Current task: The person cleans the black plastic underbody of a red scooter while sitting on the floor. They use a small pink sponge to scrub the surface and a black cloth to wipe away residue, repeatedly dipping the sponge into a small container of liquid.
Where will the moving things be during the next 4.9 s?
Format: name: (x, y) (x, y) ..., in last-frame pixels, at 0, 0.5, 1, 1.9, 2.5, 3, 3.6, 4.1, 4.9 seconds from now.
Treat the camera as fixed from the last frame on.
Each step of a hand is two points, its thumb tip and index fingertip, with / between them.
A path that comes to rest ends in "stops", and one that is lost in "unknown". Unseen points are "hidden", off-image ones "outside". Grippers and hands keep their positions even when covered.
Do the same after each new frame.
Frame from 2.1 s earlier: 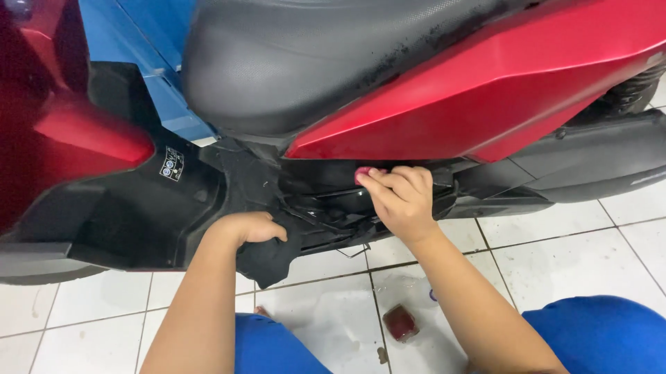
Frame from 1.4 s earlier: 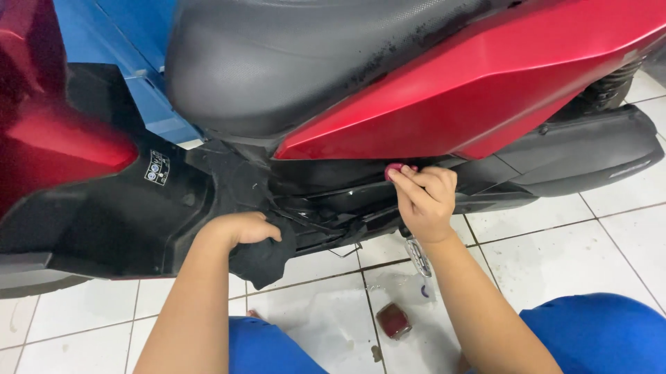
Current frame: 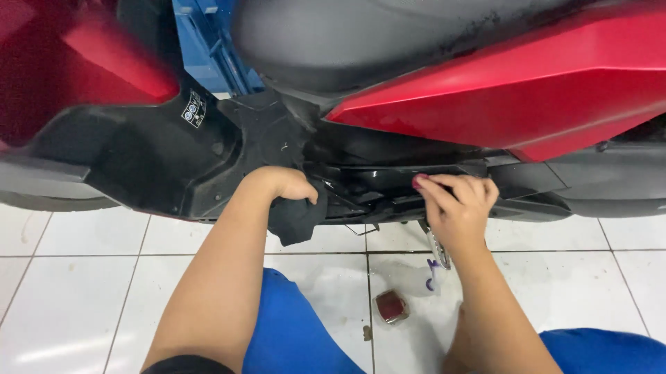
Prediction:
small pink sponge: (419, 182) (420, 187) (399, 192) (365, 180) (409, 180) (405, 211) (423, 200) (448, 204) (423, 221)
black cloth: (297, 216) (296, 223) (288, 227) (289, 223) (294, 219) stops
right hand: (424, 183)/(418, 180) (424, 192)/(419, 187) (403, 195)/(397, 190) (369, 182)/(365, 178) (414, 184)/(408, 179) (415, 217)/(405, 213) (436, 206)/(422, 201) (461, 205)/(447, 203) (435, 221)/(426, 223)

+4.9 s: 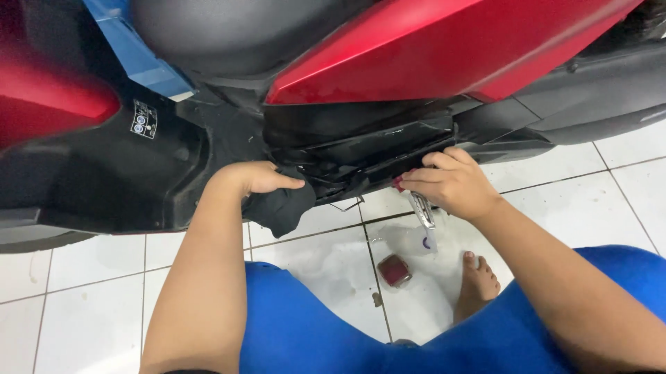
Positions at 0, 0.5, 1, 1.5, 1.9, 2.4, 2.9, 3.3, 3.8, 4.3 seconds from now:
small pink sponge: (400, 183) (383, 190) (372, 194) (362, 198) (354, 201) (330, 203) (320, 210) (325, 208) (345, 200) (342, 169)
black cloth: (279, 207) (268, 212) (257, 216) (255, 216) (254, 219) (251, 221) (255, 218) (251, 220) (265, 211) (270, 205)
left hand: (302, 181)/(277, 177) (288, 185)/(263, 179) (278, 189)/(250, 181) (275, 193)/(248, 184) (273, 195)/(247, 187) (270, 194)/(243, 186) (275, 191)/(246, 183) (270, 194)/(242, 183) (286, 189)/(258, 177) (292, 183)/(265, 172)
right hand: (410, 181)/(404, 184) (393, 192)/(393, 195) (383, 198)/(381, 204) (367, 198)/(370, 206) (361, 198)/(364, 204) (335, 201)/(337, 205) (324, 208)/(329, 214) (329, 206)/(334, 212) (352, 203)/(350, 205) (349, 171)/(343, 174)

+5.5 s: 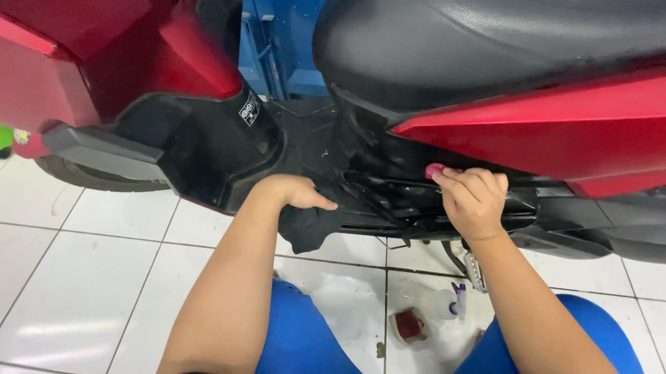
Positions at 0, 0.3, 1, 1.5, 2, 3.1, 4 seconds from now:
small pink sponge: (435, 171) (441, 172) (454, 197) (412, 292) (405, 317) hidden hidden
black cloth: (309, 224) (313, 223) (317, 222) (331, 225) (337, 223) (381, 246) (424, 267)
left hand: (337, 204)/(309, 189) (342, 204)/(314, 189) (346, 206)/(319, 194) (360, 216)/(332, 201) (354, 222)/(342, 214) (384, 239)/(403, 231) (403, 204)/(419, 238)
right hand: (452, 170)/(435, 175) (453, 171)/(442, 175) (456, 203)/(462, 187) (413, 293)/(408, 284) (412, 315)/(403, 311) (421, 265)/(393, 255) (440, 255)/(431, 248)

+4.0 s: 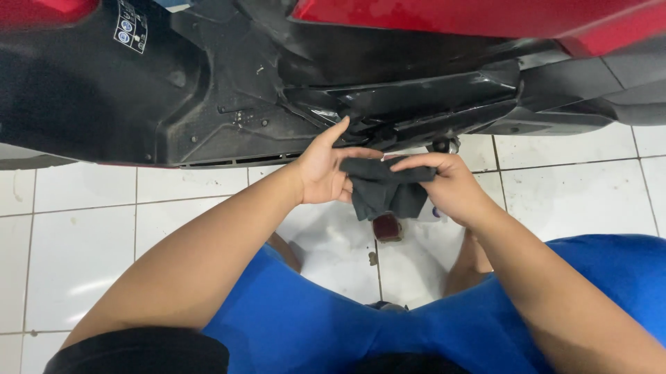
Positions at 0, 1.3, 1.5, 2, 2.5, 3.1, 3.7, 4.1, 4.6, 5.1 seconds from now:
black cloth: (387, 187) (433, 110) (458, 89) (500, 90) (472, 91) (482, 94) (470, 91) (472, 90) (436, 102) (412, 97)
left hand: (350, 118)/(382, 153) (360, 134)/(357, 126) (358, 157)/(352, 152) (347, 175)/(322, 171) (331, 170)/(293, 157) (306, 189)/(277, 139) (309, 190)/(279, 145) (310, 182)/(275, 142) (310, 192)/(278, 144) (310, 188)/(278, 144)
right hand: (403, 170)/(391, 165) (448, 127)/(428, 114) (454, 105)/(455, 88) (498, 93)/(501, 82) (475, 101)/(469, 94) (482, 96)/(481, 92) (471, 95)/(471, 87) (461, 101)/(464, 91) (439, 117)/(437, 103) (415, 107)/(415, 92)

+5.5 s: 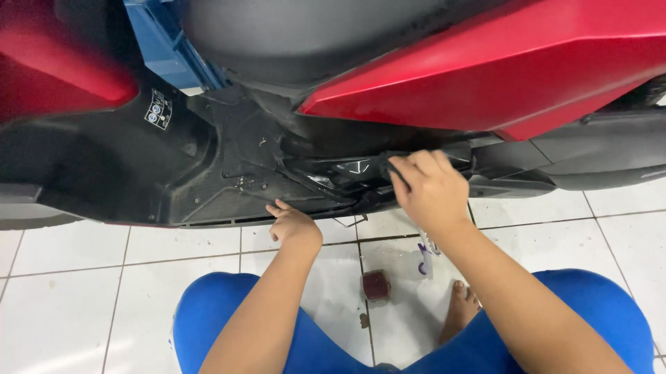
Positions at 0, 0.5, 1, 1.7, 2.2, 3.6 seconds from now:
black cloth: (392, 167) (397, 168) (368, 179) (362, 170) (348, 178) (387, 174)
left hand: (305, 240)/(277, 204) (305, 235)/(277, 202) (307, 239)/(280, 203) (304, 236)/(281, 203) (304, 238)/(281, 202) (290, 246)/(292, 210)
right hand: (395, 173)/(395, 162) (400, 175)/(399, 162) (372, 186)/(369, 176) (365, 175)/(365, 170) (353, 190)/(351, 180) (388, 173)/(382, 162)

